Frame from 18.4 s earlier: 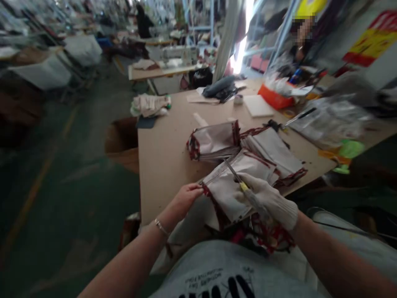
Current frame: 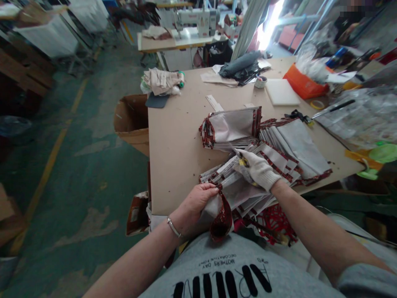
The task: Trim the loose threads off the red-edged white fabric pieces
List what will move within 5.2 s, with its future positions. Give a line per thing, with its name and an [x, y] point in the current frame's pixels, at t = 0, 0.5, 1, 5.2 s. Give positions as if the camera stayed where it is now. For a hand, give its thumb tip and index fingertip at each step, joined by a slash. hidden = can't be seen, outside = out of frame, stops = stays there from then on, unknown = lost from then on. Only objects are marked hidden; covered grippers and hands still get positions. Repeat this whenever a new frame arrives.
yellow-handled scissors: [242, 161] [249, 216] [243, 215] [345, 122]
red-edged white fabric piece: [212, 217] [214, 218] [213, 220] [264, 173]
left hand: [221, 192]/[218, 193] [221, 192]/[218, 193] [221, 194]/[220, 196] [237, 179]/[231, 185]
right hand: [237, 166]/[237, 150] [242, 229]/[238, 230] [232, 227]/[229, 223] [325, 122]/[326, 112]

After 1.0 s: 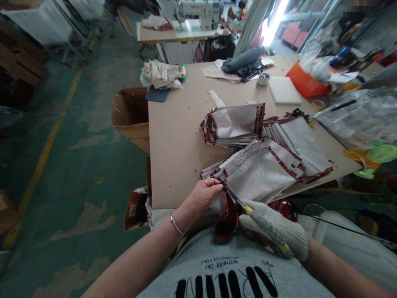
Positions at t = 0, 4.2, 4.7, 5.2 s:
yellow-handled scissors: [247, 209] [355, 117] [261, 204] hidden
red-edged white fabric piece: [216, 214] [268, 169] stops
red-edged white fabric piece: hidden [216, 199] [209, 205] [208, 206]
left hand: [226, 188]/[224, 191] [244, 173]/[236, 180] [233, 175]/[232, 180] [232, 176]/[231, 180]
right hand: [237, 220]/[233, 218] [336, 117]/[335, 107] [253, 215]/[242, 206] unknown

